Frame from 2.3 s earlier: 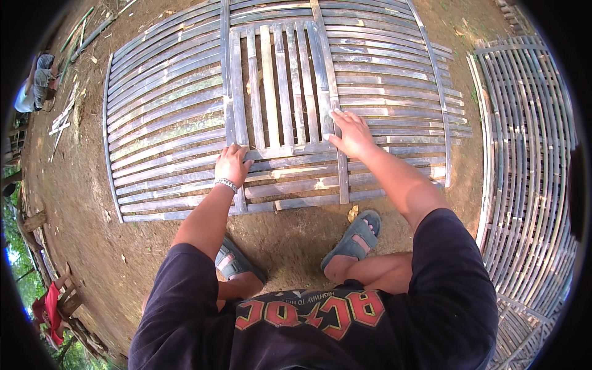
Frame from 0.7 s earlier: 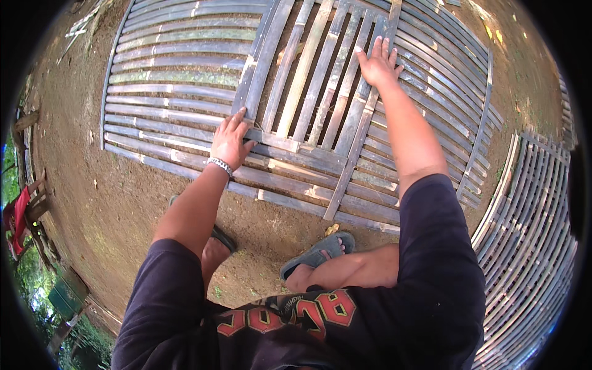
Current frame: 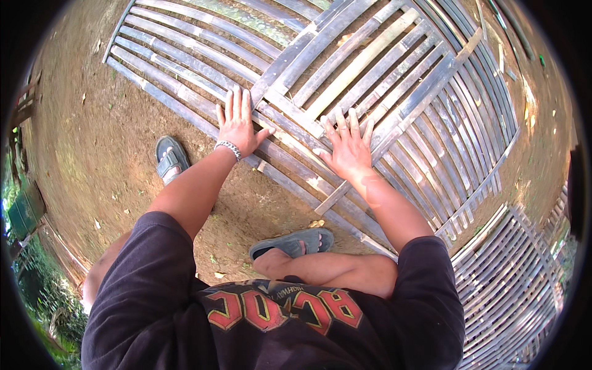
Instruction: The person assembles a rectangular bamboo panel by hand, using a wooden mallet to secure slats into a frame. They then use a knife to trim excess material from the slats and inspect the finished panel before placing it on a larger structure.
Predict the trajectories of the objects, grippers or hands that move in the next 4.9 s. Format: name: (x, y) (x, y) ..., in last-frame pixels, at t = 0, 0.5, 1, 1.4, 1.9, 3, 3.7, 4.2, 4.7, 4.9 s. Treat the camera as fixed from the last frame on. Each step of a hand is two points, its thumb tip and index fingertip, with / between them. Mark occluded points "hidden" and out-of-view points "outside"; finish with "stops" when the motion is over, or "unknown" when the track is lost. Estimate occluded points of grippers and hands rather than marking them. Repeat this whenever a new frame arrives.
right hand: (323, 152)/(327, 120) (327, 150)/(328, 122) (331, 147)/(329, 125) (330, 148)/(327, 127) (325, 148)/(324, 129) (426, 53)/(449, 58) unknown

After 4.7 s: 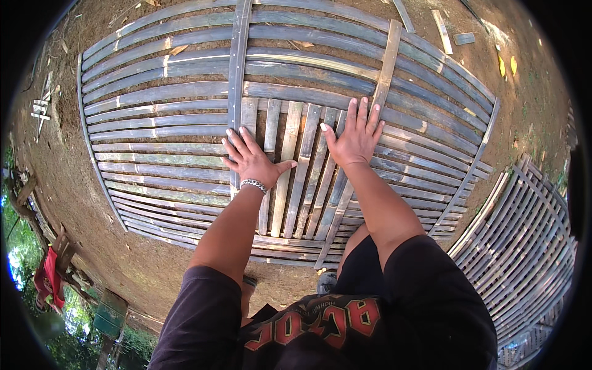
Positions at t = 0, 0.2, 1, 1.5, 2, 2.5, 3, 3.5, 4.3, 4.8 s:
small slatted bamboo panel: (294, 169) (294, 169) (294, 169) (294, 169) (294, 169) (294, 169) (294, 169) (293, 173) (268, 213) (296, 230)
left hand: (292, 165)/(238, 128) (291, 161)/(237, 125) (281, 155)/(251, 128) (280, 157)/(247, 128) (292, 155)/(239, 121) (264, 155)/(221, 132) (267, 249)/(237, 237) unknown
right hand: (327, 125)/(355, 99) (327, 127)/(357, 100) (194, 115)/(188, 86) (198, 119)/(195, 83) (325, 183)/(338, 162) (324, 173)/(337, 154) (300, 201)/(312, 183) (288, 231)/(280, 222) (255, 260)/(242, 246) (320, 336)/(299, 309)

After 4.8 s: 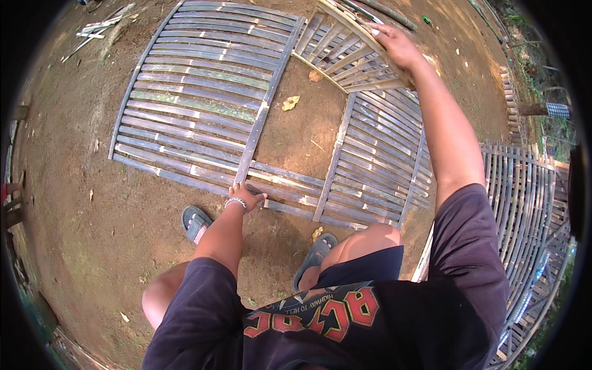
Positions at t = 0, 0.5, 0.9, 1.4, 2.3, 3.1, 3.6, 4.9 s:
small slatted bamboo panel: (350, 51) (468, 61) (508, 138) (502, 178) (459, 226) (436, 282) (387, 331) (501, 165)
left hand: (266, 196)/(241, 179) (215, 145)/(214, 138) unknown

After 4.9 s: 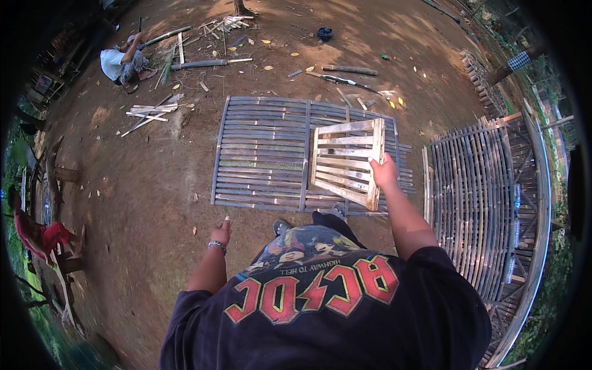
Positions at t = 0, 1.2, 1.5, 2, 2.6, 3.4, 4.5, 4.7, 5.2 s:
small slatted bamboo panel: (347, 162) (366, 39) (316, 2) (257, 45) (240, 52) (274, 15) (319, 17) (310, 17) (294, 22)
left hand: (229, 217)/(228, 223) (333, 52)/(324, 58) (331, 19)/(330, 24) (256, 42)/(263, 48) (238, 52)/(244, 53) (280, 11)/(282, 13) (327, 8)/(330, 11) (319, 4)/(321, 9) (301, 4)/(303, 7)
right hand: (375, 163)/(382, 159) (372, 63)/(374, 54) (331, 27)/(327, 17) (278, 19)/(271, 17) (299, 12)/(302, 14) outside (266, 10)/(265, 12) (246, 24)/(244, 26) (226, 39)/(224, 38)

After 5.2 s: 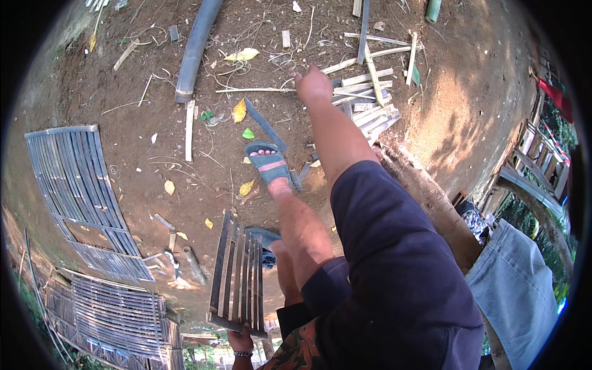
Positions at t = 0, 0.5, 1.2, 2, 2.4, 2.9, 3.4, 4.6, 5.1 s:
small slatted bamboo panel: (239, 276) (221, 284) (212, 300) (237, 309) (231, 291) (213, 250) (213, 230) (219, 238) (219, 238)
long thin bamboo strip: (357, 59) (364, 92) (349, 153) (181, 284) (208, 262) (199, 223) (212, 226) (217, 245) (217, 227)
left hand: (247, 325)/(239, 322) (232, 328)/(225, 326) (223, 322)/(216, 315) (257, 322)/(258, 318) (254, 308)/(254, 302) (236, 272)/(235, 264) (238, 251)/(240, 249) (234, 254)/(226, 258) unknown
right hand: (297, 76)/(312, 70) (315, 123)/(322, 118) (325, 241)/(324, 232) (229, 302)/(222, 293) (216, 281)/(210, 272) (186, 217)/(180, 211) (203, 210)/(198, 207) (207, 210)/(201, 212) (205, 208)/(195, 203)

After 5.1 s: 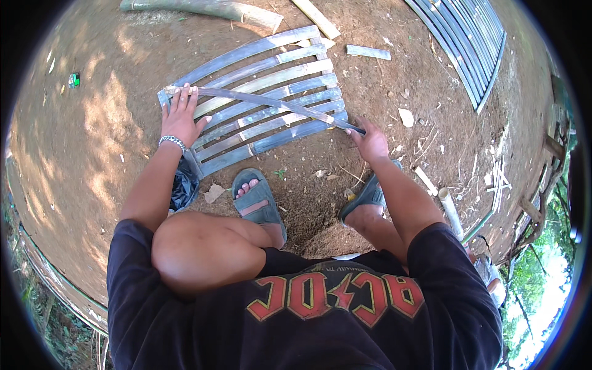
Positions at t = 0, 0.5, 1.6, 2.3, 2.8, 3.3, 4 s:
long thin bamboo strip: (268, 101) (263, 102) (258, 97) (256, 101) (243, 94) (238, 83) (195, 26)
right hand: (348, 132)/(356, 117) (339, 125)/(349, 118) (343, 122)/(356, 119) (353, 137)/(355, 132) (346, 135)/(349, 126) (340, 140)/(345, 131) (269, 117)/(265, 119)

